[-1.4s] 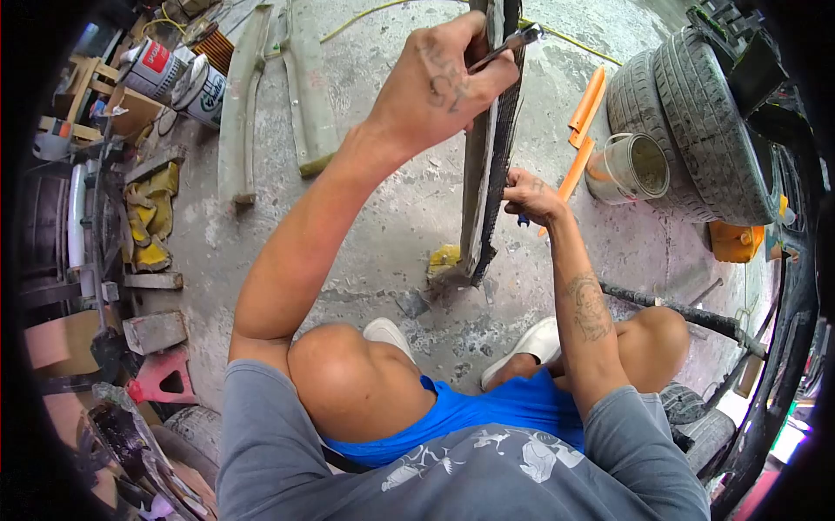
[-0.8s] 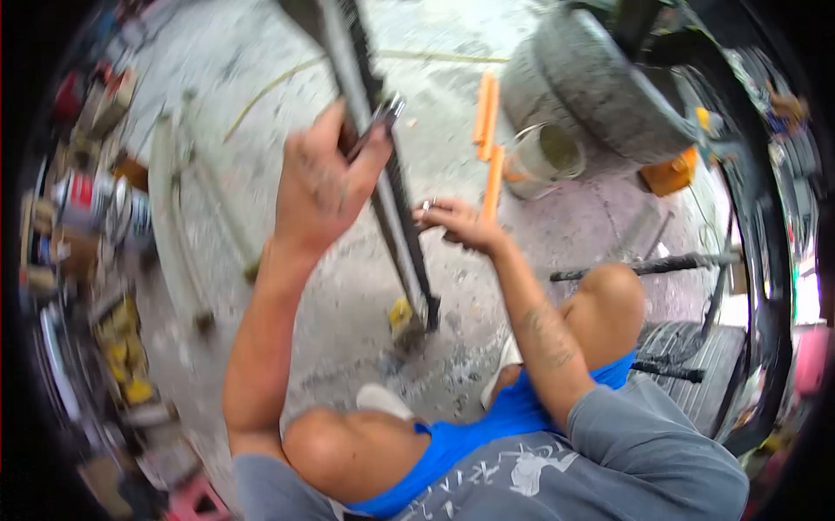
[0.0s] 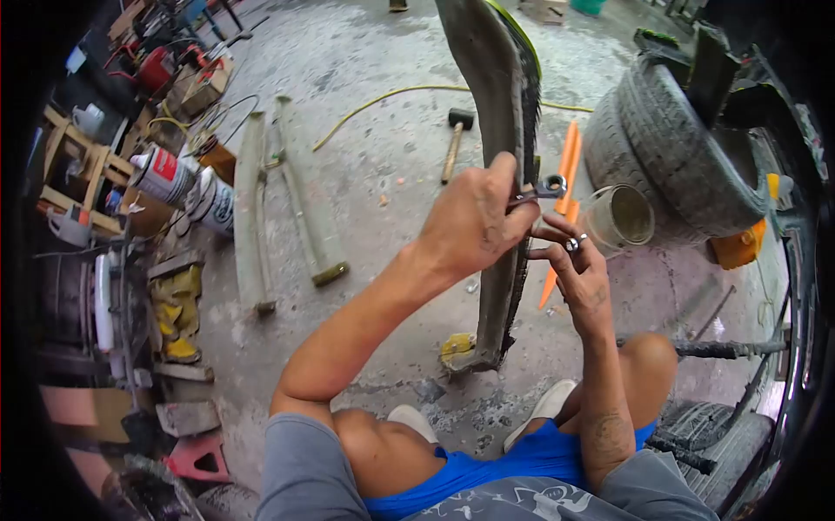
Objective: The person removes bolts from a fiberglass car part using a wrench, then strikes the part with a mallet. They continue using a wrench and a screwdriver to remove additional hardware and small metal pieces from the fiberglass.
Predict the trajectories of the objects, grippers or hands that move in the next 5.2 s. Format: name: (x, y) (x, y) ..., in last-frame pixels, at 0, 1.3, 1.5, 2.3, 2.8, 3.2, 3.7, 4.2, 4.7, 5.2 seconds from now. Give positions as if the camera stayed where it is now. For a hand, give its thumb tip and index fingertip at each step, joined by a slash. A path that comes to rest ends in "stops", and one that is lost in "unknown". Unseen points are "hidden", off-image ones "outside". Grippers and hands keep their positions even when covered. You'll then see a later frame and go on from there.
long curved fiberglass car part: (509, 137) (319, 289) (320, 288) (320, 267) (365, 243) (380, 233) (354, 186) (356, 169) (340, 154) (344, 61)
silver ratcheting combination wrench: (532, 194) (291, 316) (295, 320) (340, 341) (315, 297) (297, 290) (243, 262) (226, 267) (219, 269) (268, 246)
small silver wrench: (574, 242) (434, 353) (433, 409) (456, 385) (449, 351) (464, 295) hidden hidden hidden (394, 151)
left hand: (526, 195)/(506, 193) (291, 294)/(294, 300) (292, 294)/(296, 299) (331, 307)/(336, 322) (308, 257)/(313, 268) (295, 247)/(299, 262) (239, 219)/(245, 229) (218, 222)/(222, 228) (204, 227)/(226, 237) (265, 253)/(272, 245)
right hand: (547, 242)/(546, 213) (410, 367)/(439, 353) (421, 396)/(432, 410) (453, 356)/(452, 349) (438, 311)/(428, 312) (444, 289)/(435, 289) (412, 252)/(399, 256) (403, 256)/(390, 253) (369, 240)/(366, 242) (348, 138)/(341, 173)

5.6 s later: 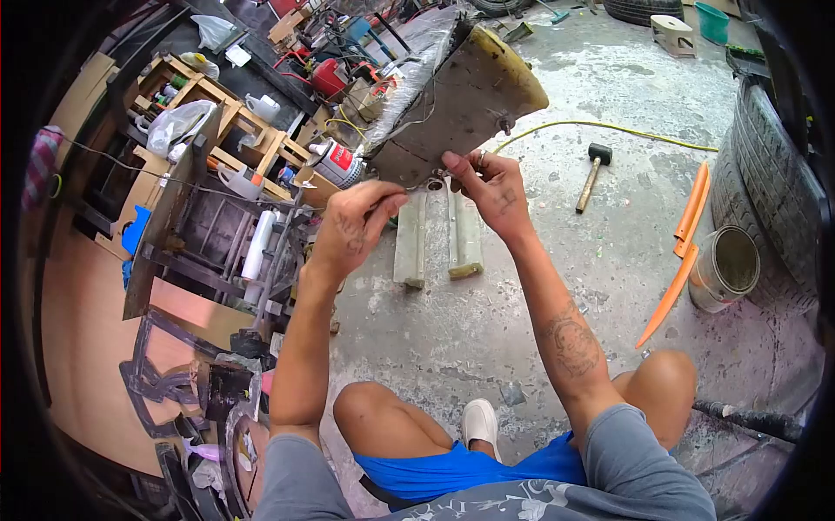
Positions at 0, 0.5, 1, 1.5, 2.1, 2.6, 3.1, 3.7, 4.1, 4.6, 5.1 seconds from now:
long curved fiberglass car part: (450, 107) (451, 105) (445, 104) (443, 106) (453, 102) (446, 106) (435, 114) (432, 118) (432, 124) (432, 121) (440, 118)
silver ratcheting combination wrench: (402, 193) (388, 182) (407, 200) (383, 186) (429, 209) (426, 209) (451, 221) (355, 187) (454, 220) (442, 218) (353, 193)
left hand: (400, 197)/(399, 190) (402, 179)/(385, 175) (420, 193)/(416, 204) (396, 180)/(372, 184) (434, 199)/(438, 214) (428, 206)/(431, 226) (434, 210)/(465, 228) (382, 184)/(354, 178) (443, 213)/(476, 227) (431, 211)/(455, 225) (395, 190)/(358, 186)
right hand: (446, 155)/(452, 177) (448, 155)/(457, 178) (445, 153)/(454, 178) (441, 159)/(452, 181) (451, 159)/(458, 182) (445, 160)/(452, 180) (431, 184)/(438, 182) (424, 193)/(436, 188) (433, 185)/(435, 188) (429, 197)/(439, 188) (431, 195)/(440, 189)

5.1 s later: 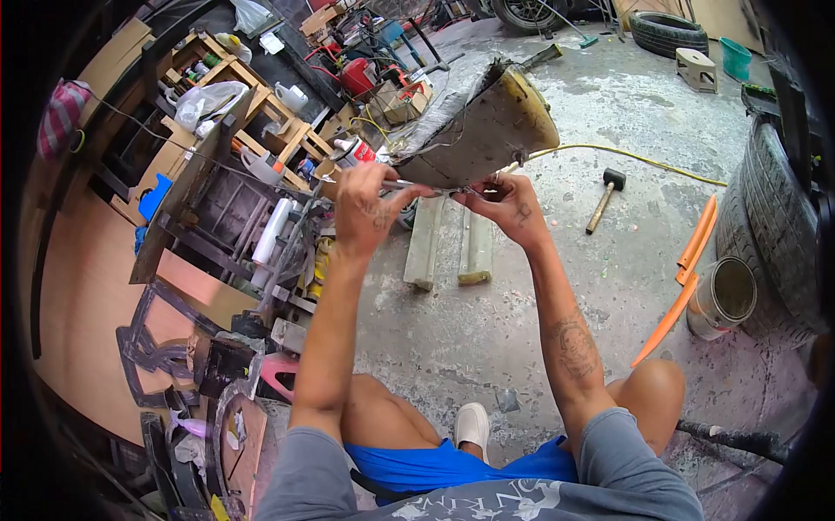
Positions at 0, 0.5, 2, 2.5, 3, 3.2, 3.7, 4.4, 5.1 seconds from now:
long curved fiberglass car part: (475, 128) (477, 131) (478, 134) (479, 131) (465, 144) (463, 150) (462, 148) (467, 140) (468, 136)
silver ratcheting combination wrench: (389, 185) (490, 225) (495, 223) (414, 196) (468, 235) (477, 237) (488, 225) (427, 223) (401, 222)
left hand: (428, 187)/(394, 179) (472, 211)/(500, 231) (475, 212)/(512, 226) (432, 188)/(404, 186) (489, 244)/(461, 233) (495, 254)/(492, 238) (492, 235)/(494, 222) (417, 233)/(418, 225) (382, 225)/(393, 210)
right hand: (460, 196)/(468, 192) (465, 196)/(473, 190) (476, 186)/(478, 191) (471, 186)/(475, 192) (450, 199)/(458, 194) (444, 205)/(449, 190) (462, 193)/(462, 192) (459, 183)/(470, 202) (460, 180)/(473, 200)

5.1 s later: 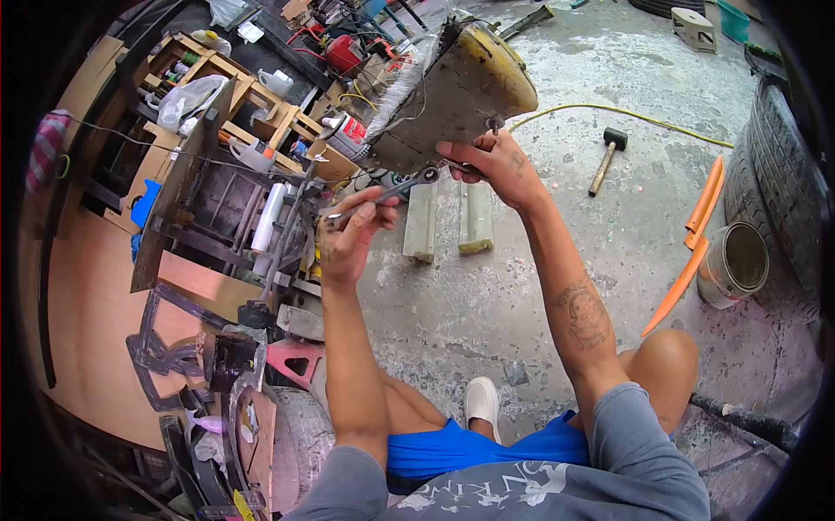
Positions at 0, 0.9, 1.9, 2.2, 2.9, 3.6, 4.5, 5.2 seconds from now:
silver ratcheting combination wrench: (382, 197) (383, 171) (433, 190) (402, 181) (406, 185) (397, 199) (455, 198) (395, 166)
left hand: (362, 203)/(373, 185) (383, 177)/(378, 187) (430, 186)/(447, 196) (409, 179)/(406, 180) (414, 183)/(415, 182) (402, 199)/(416, 206) (446, 192)/(472, 205) (406, 164)/(395, 166)
right hand: (442, 146)/(459, 167) (437, 167)/(449, 162) (439, 156)/(448, 156) (449, 173)/(448, 159) (449, 172)/(445, 158) (442, 161)/(450, 165) (441, 149)/(447, 160) (441, 146)/(456, 163)

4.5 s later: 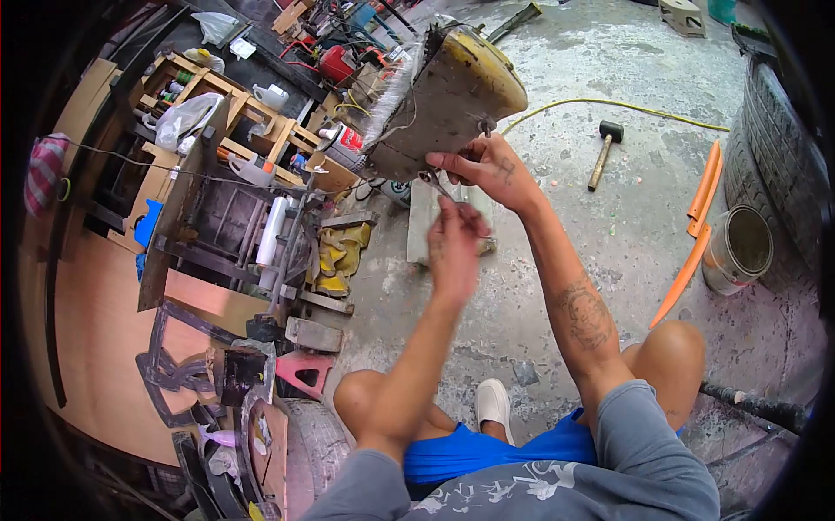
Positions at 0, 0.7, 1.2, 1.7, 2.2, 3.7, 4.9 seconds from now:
long curved fiberglass car part: (437, 102) (444, 91) (446, 92) (446, 91) (442, 93) (415, 122) (435, 98)
silver ratcheting combination wrench: (451, 202) (390, 174) (385, 169) (454, 193) (463, 199) (389, 197) (376, 196)
left hand: (442, 196)/(469, 208) (400, 171)/(389, 174) (392, 165)/(383, 166) (444, 186)/(477, 212) (451, 190)/(483, 204) (365, 176)/(369, 177) (371, 207)/(368, 205)
right hand: (433, 154)/(440, 164) (433, 151)/(449, 167) (435, 154)/(449, 165) (438, 148)/(458, 166) (436, 150)/(452, 166) (420, 180)/(424, 187) (426, 161)/(439, 169)

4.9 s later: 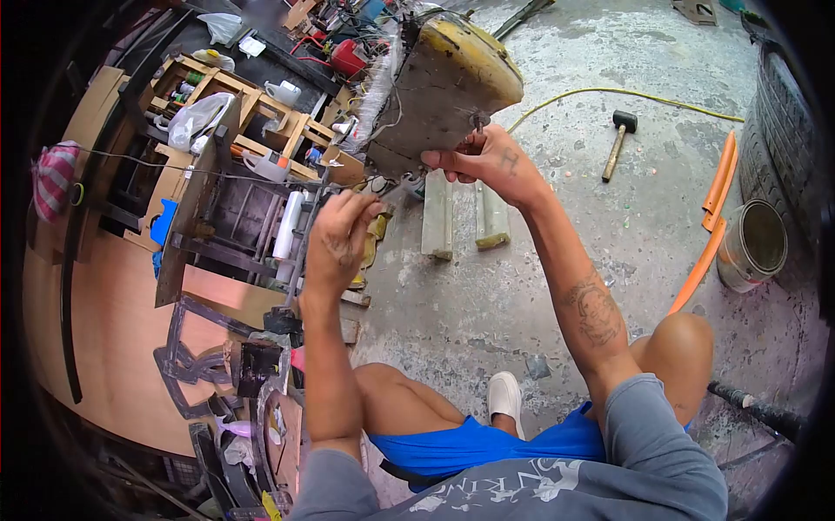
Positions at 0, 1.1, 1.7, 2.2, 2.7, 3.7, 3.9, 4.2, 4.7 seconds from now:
long curved fiberglass car part: (436, 94) (434, 90) (431, 93) (432, 93) (435, 83) (429, 83) (425, 87) (414, 87) (426, 88)
silver ratcheting combination wrench: (381, 193) (412, 185) (408, 189) (398, 173) (429, 120) (501, 173) (436, 182) (392, 240) (369, 205)
left hand: (376, 203)/(374, 202) (421, 168)/(421, 181) (437, 180)/(425, 186) (401, 181)/(403, 187) (415, 124)/(400, 108) (500, 155)/(517, 185) (439, 184)/(461, 213) (360, 197)/(390, 196) (353, 177)/(378, 166)
right hand: (428, 158)/(443, 165) (426, 145)/(443, 164) (426, 145)/(441, 164) (426, 147)/(439, 158) (421, 146)/(426, 143) (455, 131)/(426, 115) (427, 143)/(434, 148) (412, 140)/(437, 156) (455, 140)/(454, 143)

